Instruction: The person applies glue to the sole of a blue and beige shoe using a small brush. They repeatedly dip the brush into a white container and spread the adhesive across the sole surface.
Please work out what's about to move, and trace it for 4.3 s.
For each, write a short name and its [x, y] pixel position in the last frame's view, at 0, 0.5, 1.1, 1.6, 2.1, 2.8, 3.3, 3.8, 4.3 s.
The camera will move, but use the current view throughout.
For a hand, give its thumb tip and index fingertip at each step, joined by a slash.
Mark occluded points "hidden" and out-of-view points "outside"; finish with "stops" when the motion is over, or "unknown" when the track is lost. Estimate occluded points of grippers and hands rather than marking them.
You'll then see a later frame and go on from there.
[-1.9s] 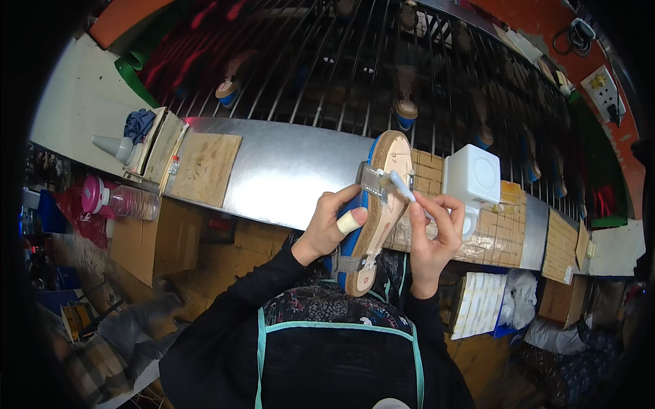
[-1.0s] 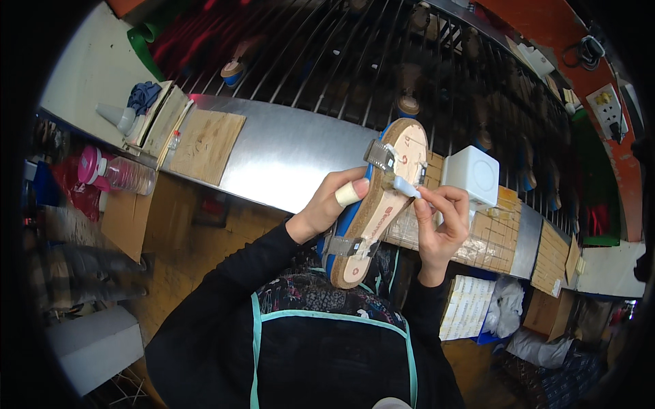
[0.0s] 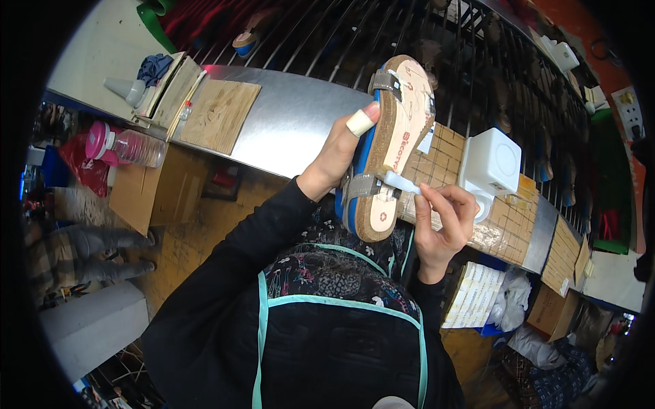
blue and beige sandal: [389, 148] [390, 147] [378, 176] [366, 200] [373, 168] [391, 154] [389, 161] [390, 166] [397, 163]
small white glue brush: [405, 185] [418, 183] [437, 133] [410, 145] [481, 154] [442, 160] [425, 171] [450, 181] [400, 197]
left hand: [370, 102]/[399, 119] [368, 103]/[396, 123] [388, 181]/[382, 147] [384, 173]/[389, 169] [385, 176]/[372, 139] [395, 192]/[374, 126] [389, 203]/[381, 137] [392, 207]/[385, 139] [395, 212]/[387, 140]
right hand: [415, 197]/[422, 186] [428, 189]/[439, 176] [421, 142]/[425, 130] [421, 152]/[422, 134] [440, 153]/[439, 144] [433, 163]/[442, 167] [428, 173]/[437, 172] [431, 182]/[437, 175] [425, 189]/[435, 187]

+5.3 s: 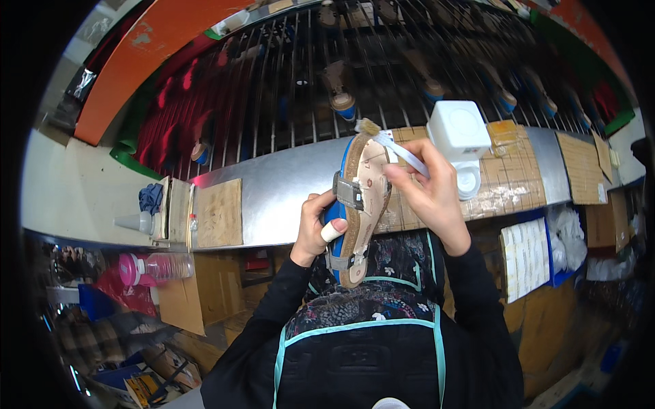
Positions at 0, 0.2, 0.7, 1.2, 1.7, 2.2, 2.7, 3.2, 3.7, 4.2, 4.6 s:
blue and beige sandal: [358, 208] [349, 203] [337, 200] [337, 202] [332, 206] [341, 208] [329, 193] [307, 183] [308, 182] [317, 177] [326, 177]
small white glue brush: [395, 148] [393, 167] [372, 174] [374, 176] [374, 177] [379, 184] [380, 231] [375, 224] [373, 212] [374, 222] [372, 236]
left hand: [347, 225]/[350, 196] [333, 212]/[347, 192] [348, 228]/[332, 184] [342, 224]/[337, 185] [335, 223]/[341, 185] [329, 211]/[349, 188] [294, 170]/[331, 163] [280, 171]/[309, 160] [276, 172]/[305, 159] [273, 158]/[310, 143] [279, 151]/[319, 135]
right hand: [390, 170]/[400, 162] [402, 180]/[407, 172] [391, 190]/[392, 177] [384, 188]/[389, 173] [389, 183]/[392, 168] [393, 178]/[395, 162] [392, 237]/[393, 223] [386, 233]/[386, 220] [383, 227]/[385, 214] [391, 229]/[386, 217] [390, 238]/[382, 231]

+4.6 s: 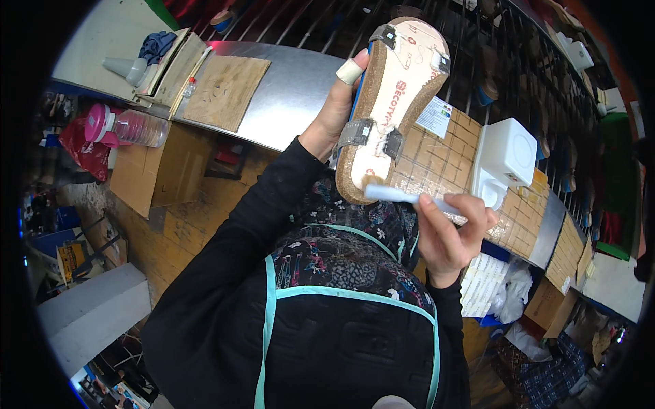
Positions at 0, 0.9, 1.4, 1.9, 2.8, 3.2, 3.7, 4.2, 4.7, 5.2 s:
blue and beige sandal: [391, 110] [405, 130] [396, 117] [338, 85] [281, 6] stops
blue and beige sandal: [418, 32] [418, 32] [418, 32] [418, 32] [418, 32] [401, 12] [430, 107] [463, 118] [416, 89] [478, 155]
small white glue brush: [402, 196] [397, 199] [436, 144] [407, 113] [413, 52] [386, 21] [459, 113] [496, 213] [492, 209] [485, 215]
left hand: [358, 52]/[399, 66] [373, 69]/[421, 84] [356, 79]/[399, 100] [306, 48]/[359, 58] [261, 16]/[278, 18] [309, 43]/[316, 44] [376, 112]/[401, 110] [337, 157]/[363, 62] [356, 135]/[328, 45] [388, 171]/[379, 104]
right hand: [416, 208]/[421, 199] [401, 203]/[412, 195] [442, 167]/[454, 149] [416, 131]/[412, 129] [399, 57]/[406, 72] [366, 34]/[394, 31] [431, 150]/[441, 128] [499, 227]/[498, 229] [495, 221]/[499, 219] [488, 225]/[484, 225]

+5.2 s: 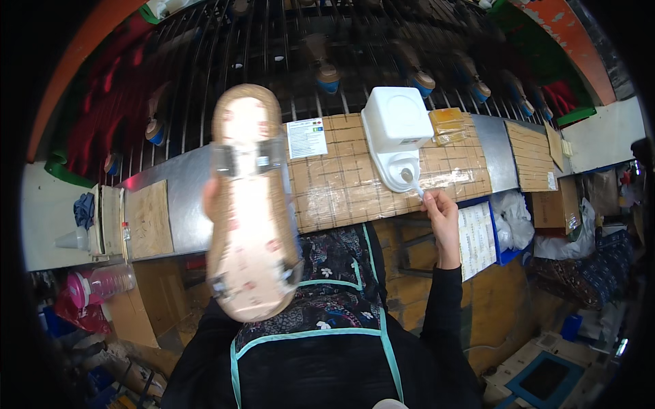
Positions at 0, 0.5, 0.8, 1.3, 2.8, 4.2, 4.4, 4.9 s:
blue and beige sandal: [252, 202] [271, 206] [249, 222] [238, 222] [216, 234] [230, 198] [230, 200] [238, 192]
small white glue brush: [416, 186] [339, 186] [319, 157] [312, 156] [295, 174] [310, 229] [320, 148] [314, 214]
left hand: [270, 226]/[228, 181] [312, 198]/[282, 177] [302, 206]/[278, 194] [294, 204]/[272, 190] [279, 198]/[246, 187] [269, 159]/[236, 139] [274, 161]/[236, 140] [266, 167]/[240, 145]
right hand: [423, 193]/[421, 194] [355, 199]/[356, 181] [337, 175]/[334, 158] [334, 168]/[328, 150] [318, 185]/[310, 169] [328, 215]/[320, 209] [338, 174]/[336, 158] [333, 226]/[328, 211]

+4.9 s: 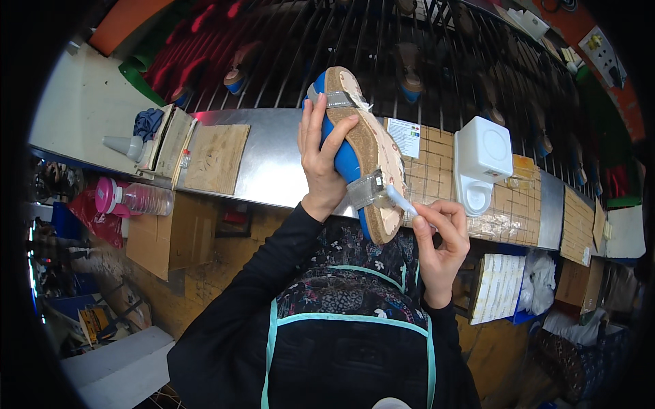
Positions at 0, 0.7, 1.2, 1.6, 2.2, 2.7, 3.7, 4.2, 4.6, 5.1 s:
blue and beige sandal: [357, 153] [351, 148] [357, 147] [353, 143] [364, 139] [362, 146] [356, 166] [346, 161] [314, 169] [350, 179]
small white glue brush: [402, 202] [394, 184] [400, 203] [403, 203] [398, 212] [384, 226] [392, 229] [440, 227] [484, 207] [479, 216]
left hand: [367, 147]/[357, 117] [357, 140]/[349, 112] [364, 139]/[353, 110] [359, 132]/[341, 105] [370, 127]/[345, 93] [382, 141]/[360, 96] [372, 173]/[371, 112] [363, 182]/[361, 107] [255, 142]/[331, 120] [311, 137]/[363, 143]
right hand: [414, 218]/[416, 203] [407, 201]/[410, 186] [412, 220]/[415, 206] [408, 217]/[420, 203] [406, 221]/[408, 211] [411, 229]/[399, 220] [401, 226]/[404, 222] [446, 231]/[458, 220] [491, 218]/[493, 216] [484, 226]/[480, 227]

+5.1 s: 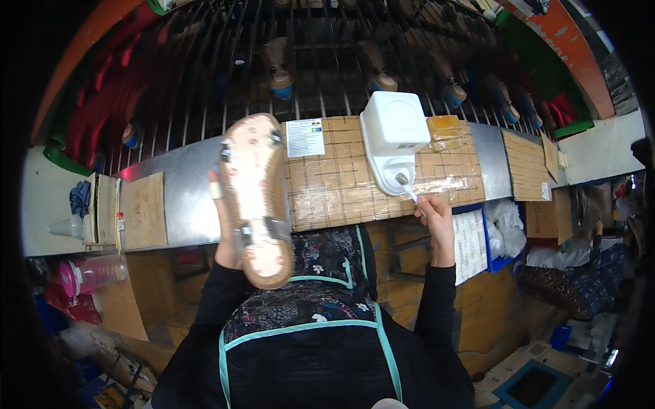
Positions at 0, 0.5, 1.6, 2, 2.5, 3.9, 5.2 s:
blue and beige sandal: [256, 199] [295, 196] [283, 203] [280, 190] [268, 177] [220, 168] [270, 161]
small white glue brush: [409, 189] [320, 189] [306, 185] [303, 186] [294, 205] [278, 235] [286, 257]
left hand: [206, 172]/[260, 158] [261, 183]/[296, 176] [245, 172]/[288, 168] [234, 150]/[284, 150] [220, 137]/[268, 132] [168, 164]/[209, 131] [224, 116]/[266, 108]
right hand: [418, 197]/[415, 199] [338, 203]/[338, 187] [323, 192]/[318, 177] [323, 193]/[318, 179] [317, 210]/[308, 198] [293, 235]/[288, 224] [308, 246]/[289, 244]

